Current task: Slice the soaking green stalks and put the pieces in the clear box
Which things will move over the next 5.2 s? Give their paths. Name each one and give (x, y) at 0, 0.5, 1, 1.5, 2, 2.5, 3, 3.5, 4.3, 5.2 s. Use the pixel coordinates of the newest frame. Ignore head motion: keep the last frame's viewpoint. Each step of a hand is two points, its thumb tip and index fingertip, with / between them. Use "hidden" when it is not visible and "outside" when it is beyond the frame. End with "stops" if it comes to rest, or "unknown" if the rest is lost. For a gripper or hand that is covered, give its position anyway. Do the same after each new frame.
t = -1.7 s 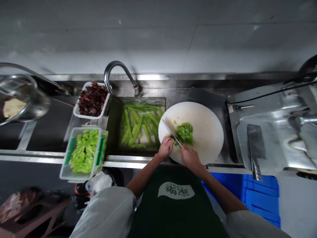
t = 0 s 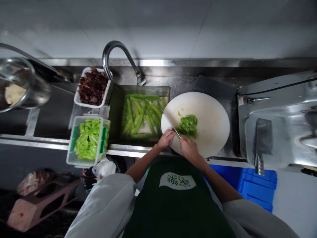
steel cleaver with black handle: (172, 125) (171, 124) (171, 123) (170, 124) (170, 124) (179, 129) (199, 142) (229, 138) (205, 132) (198, 132)
pile of green stalk slices: (188, 126) (188, 126) (188, 126) (188, 126) (188, 126) (189, 125) (191, 124) (187, 127) (190, 129) (195, 125)
left hand: (174, 136)/(178, 134) (174, 136)/(178, 134) (174, 138)/(178, 135) (174, 138)/(178, 135) (174, 137)/(177, 136) (186, 141)/(190, 134) (194, 150)/(202, 135) (188, 124)/(188, 114) (186, 127)/(184, 119) (200, 133)/(199, 123)
right hand: (183, 143)/(182, 141) (183, 142)/(183, 141) (183, 141)/(183, 142) (182, 140)/(183, 140) (182, 140)/(183, 141) (196, 147)/(197, 146) (214, 156)/(212, 155) (237, 162)/(239, 166) (207, 149)/(210, 153) (189, 148)/(192, 153)

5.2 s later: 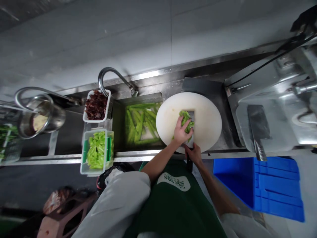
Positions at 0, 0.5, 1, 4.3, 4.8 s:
steel cleaver with black handle: (190, 128) (150, 130) (93, 153) hidden (200, 133)
pile of green stalk slices: (186, 122) (146, 123) (91, 147) (96, 150) (96, 150)
long peeled green stalk: hidden hidden hidden (127, 125) (160, 130)
left hand: (192, 128)/(190, 120) (151, 130)/(147, 120) (94, 148)/(92, 145) (133, 128)/(136, 130) (150, 132)/(153, 127)
right hand: (183, 144)/(188, 148) (147, 150)/(153, 151) (98, 165)/(102, 163) unknown

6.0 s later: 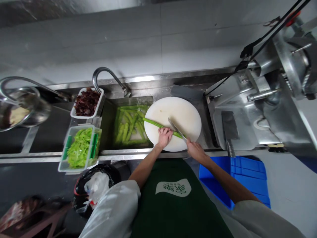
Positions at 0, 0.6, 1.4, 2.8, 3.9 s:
steel cleaver with black handle: (177, 130) (175, 131) (169, 132) (167, 134) (161, 131)
left hand: (173, 134)/(174, 133) (167, 131)/(169, 131) (162, 130)/(165, 128) (158, 128)/(159, 128) (150, 126)/(153, 126)
right hand: (191, 146)/(187, 141) (186, 147)/(186, 145) (181, 148)/(181, 146) (178, 149)/(178, 149) (170, 144)/(171, 145)

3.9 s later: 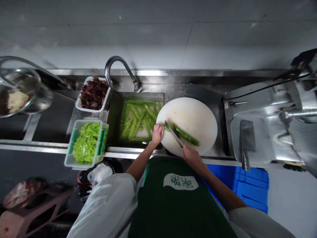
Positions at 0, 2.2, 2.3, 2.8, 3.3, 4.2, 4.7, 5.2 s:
steel cleaver with black handle: (174, 134) (175, 134) (174, 138) (177, 147) (180, 139) (181, 147) stops
green stalk end scrap: (161, 126) (87, 194) hidden hidden hidden hidden hidden hidden
left hand: (163, 128)/(165, 127) (85, 184)/(87, 183) (96, 161)/(98, 161) (166, 130)/(170, 128) unknown
right hand: (184, 150)/(183, 150) (183, 146)/(186, 147) (185, 151)/(187, 152) (190, 161)/(191, 161) (189, 152)/(190, 154) (193, 164)/(193, 166) stops

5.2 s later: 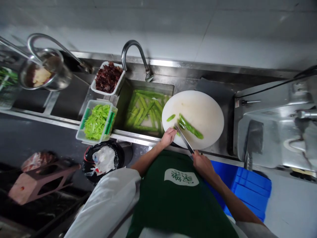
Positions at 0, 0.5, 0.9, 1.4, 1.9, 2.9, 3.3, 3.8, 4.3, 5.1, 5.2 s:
steel cleaver with black handle: (183, 138) (183, 136) (183, 136) (184, 138) (184, 135) (184, 134) (182, 135) (181, 134) (180, 135) (180, 133) (179, 132)
short green stalk segment: (171, 118) (171, 118) (171, 118) (172, 117) (170, 122) (174, 127) (175, 128) (176, 129) (176, 129) stops
left hand: (176, 133)/(179, 132) (176, 134)/(179, 133) (176, 134)/(179, 133) (170, 122)/(172, 121) (169, 125)/(170, 125) (173, 128)/(172, 129) (175, 128)/(176, 129) (174, 129)/(176, 128) stops
right hand: (192, 153)/(193, 155) (192, 153)/(193, 154) (194, 154)/(194, 155) (197, 155)/(197, 156) (193, 150)/(194, 152) (192, 151)/(192, 153) (193, 151)/(193, 151) (191, 148)/(191, 150) stops

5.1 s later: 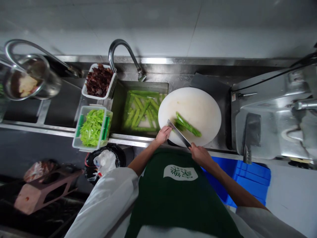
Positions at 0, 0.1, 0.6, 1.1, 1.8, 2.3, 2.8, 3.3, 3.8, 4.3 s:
steel cleaver with black handle: (178, 133) (177, 132) (176, 139) (183, 137) (179, 132) (180, 134) (178, 131) (177, 131) (176, 131) (175, 131)
short green stalk segment: hidden hidden (178, 122) (167, 116) (174, 131) (175, 131) (174, 130) (174, 131) (173, 130) (172, 130)
left hand: (170, 131)/(174, 130) (171, 131)/(174, 130) (177, 122)/(180, 121) (167, 118)/(166, 117) (174, 133)/(175, 134) (175, 133)/(176, 133) (174, 133)/(176, 133) (173, 133)/(176, 133) stops
right hand: (189, 147)/(190, 148) (189, 146)/(190, 148) (191, 152)/(192, 152) (192, 150)/(194, 154) (189, 147)/(190, 148) (190, 150)/(190, 150) (187, 148)/(187, 148) stops

